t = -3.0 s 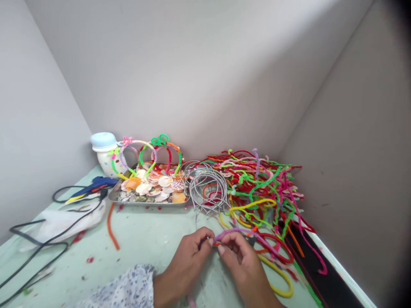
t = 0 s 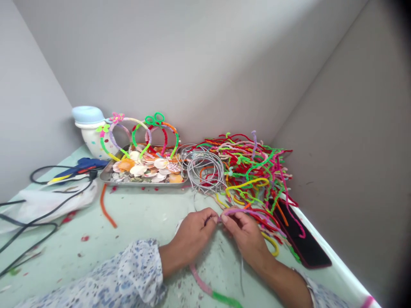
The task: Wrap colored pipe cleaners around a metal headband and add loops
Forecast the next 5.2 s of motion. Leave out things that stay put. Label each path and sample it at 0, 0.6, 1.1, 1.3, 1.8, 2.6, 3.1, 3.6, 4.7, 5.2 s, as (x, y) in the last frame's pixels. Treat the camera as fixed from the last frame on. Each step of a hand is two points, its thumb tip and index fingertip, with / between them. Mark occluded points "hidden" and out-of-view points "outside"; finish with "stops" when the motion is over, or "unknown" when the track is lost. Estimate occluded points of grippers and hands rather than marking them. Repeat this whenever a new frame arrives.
purple pipe cleaner: (243, 210) (245, 210) (246, 214) (251, 229) (247, 228) (246, 224) (243, 224) (245, 229) (244, 237) (245, 240)
left hand: (216, 218)/(221, 227) (218, 220)/(221, 230) (216, 220)/(218, 230) (215, 217)/(216, 227) (215, 210)/(210, 222) (217, 212)/(211, 222) (215, 218)/(213, 225) stops
right hand: (224, 215)/(222, 218) (224, 215)/(221, 220) (223, 218)/(219, 221) (222, 219)/(220, 224) (222, 224)/(215, 222) (225, 218)/(225, 214) stops

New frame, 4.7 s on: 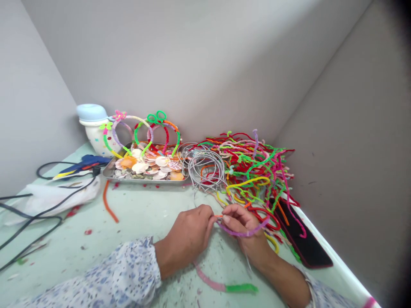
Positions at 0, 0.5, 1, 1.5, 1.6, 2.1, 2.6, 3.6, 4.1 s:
metal headband partly wrapped in green and pink: (204, 278) (203, 276) (203, 274) (200, 279) (200, 279) (199, 282) (201, 284) (186, 273) (191, 276)
purple pipe cleaner: (243, 234) (244, 237) (245, 239) (247, 231) (247, 238) (243, 257) (241, 252) (255, 271) (219, 220)
left hand: (215, 218)/(212, 223) (214, 218)/(213, 221) (212, 216)/(213, 216) (211, 211)/(213, 215) (212, 212)/(214, 217) (214, 215)/(214, 221) (215, 217)/(215, 224) (218, 223)/(212, 226) (219, 218)/(213, 219)
right hand: (224, 216)/(224, 214) (223, 215)/(224, 214) (223, 216)/(224, 214) (225, 210)/(219, 212) (219, 215)/(218, 217) (217, 221)/(217, 218) (220, 221)/(217, 220) (224, 227)/(214, 226) (221, 220)/(215, 211)

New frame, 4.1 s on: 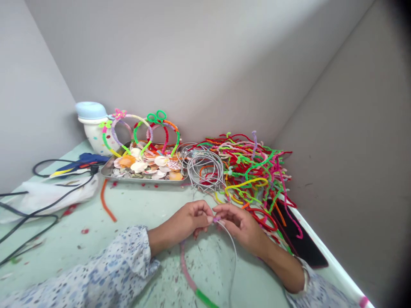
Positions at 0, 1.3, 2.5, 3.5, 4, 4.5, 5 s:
metal headband partly wrapped in green and pink: (188, 276) (192, 255) (194, 277) (194, 279) (195, 275) stops
purple pipe cleaner: (218, 221) (221, 201) (237, 208) (248, 210) (243, 212) (246, 218) (244, 213)
left hand: (217, 218)/(212, 219) (205, 205)/(203, 209) (221, 218)/(219, 225) (218, 219)/(220, 226) (216, 215)/(217, 219) (216, 216)/(215, 222) (214, 216)/(214, 216)
right hand: (219, 221)/(213, 211) (226, 207)/(223, 215) (222, 209)/(221, 220) (223, 211)/(220, 220) (219, 215)/(215, 216) stops

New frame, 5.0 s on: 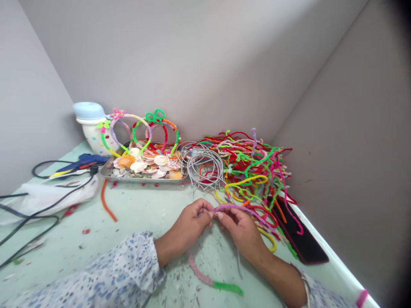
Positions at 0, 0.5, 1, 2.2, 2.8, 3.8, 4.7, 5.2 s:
purple pipe cleaner: (244, 210) (244, 209) (244, 212) (243, 244) (240, 245) (236, 239) stops
left hand: (214, 214)/(214, 214) (215, 215)/(214, 216) (215, 215)/(215, 213) (213, 216)/(217, 221) (212, 217)/(215, 219) (212, 214)/(214, 216) (207, 219)/(215, 219) (212, 212)/(210, 218)
right hand: (218, 212)/(215, 214) (218, 213)/(217, 218) (219, 214)/(216, 217) (220, 221)/(218, 224) (220, 217)/(215, 219) (219, 215)/(219, 215) (221, 215)/(220, 216) (220, 217)/(221, 218)

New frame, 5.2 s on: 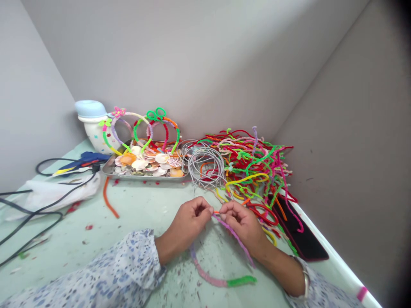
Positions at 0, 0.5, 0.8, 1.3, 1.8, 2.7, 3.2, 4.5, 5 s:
purple pipe cleaner: (236, 237) (236, 238) (235, 240) (236, 243) (234, 246) (236, 240) (238, 247) (217, 217) (216, 217)
right hand: (221, 214)/(221, 216) (221, 215)/(221, 216) (222, 216)/(222, 216) (221, 215)/(222, 217) (222, 216)/(221, 217) (223, 206)/(219, 209) (216, 219)/(216, 216) (218, 216)/(216, 217) (221, 219)/(216, 221)

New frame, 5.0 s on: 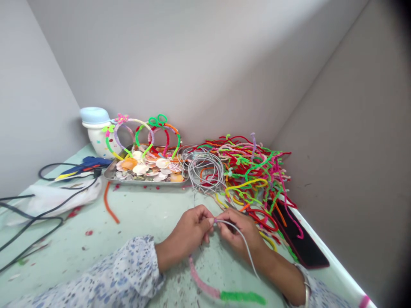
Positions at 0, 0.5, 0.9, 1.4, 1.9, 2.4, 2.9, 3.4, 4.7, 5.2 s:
metal headband partly wrapped in green and pink: (200, 283) (190, 275) (183, 271) (192, 283) (201, 275) (198, 283) (198, 286) (198, 282) (196, 281) (194, 280)
purple pipe cleaner: (216, 222) (215, 226) (215, 230) (217, 222) (230, 204) (233, 207) (235, 206) (235, 209) (234, 246) (220, 259)
left hand: (215, 219)/(213, 224) (219, 222)/(214, 225) (217, 229)/(213, 231) (216, 220)/(214, 224) (213, 214)/(211, 217) (217, 220)/(215, 223) (217, 220)/(213, 225) (215, 218)/(213, 223) stops
right hand: (221, 225)/(216, 226) (224, 229)/(216, 227) (223, 233)/(215, 235) (225, 219)/(215, 216) (224, 212)/(225, 225) (219, 214)/(220, 225) (220, 214)/(221, 225) (222, 215)/(221, 224) (222, 226)/(215, 226) (223, 228)/(213, 226)

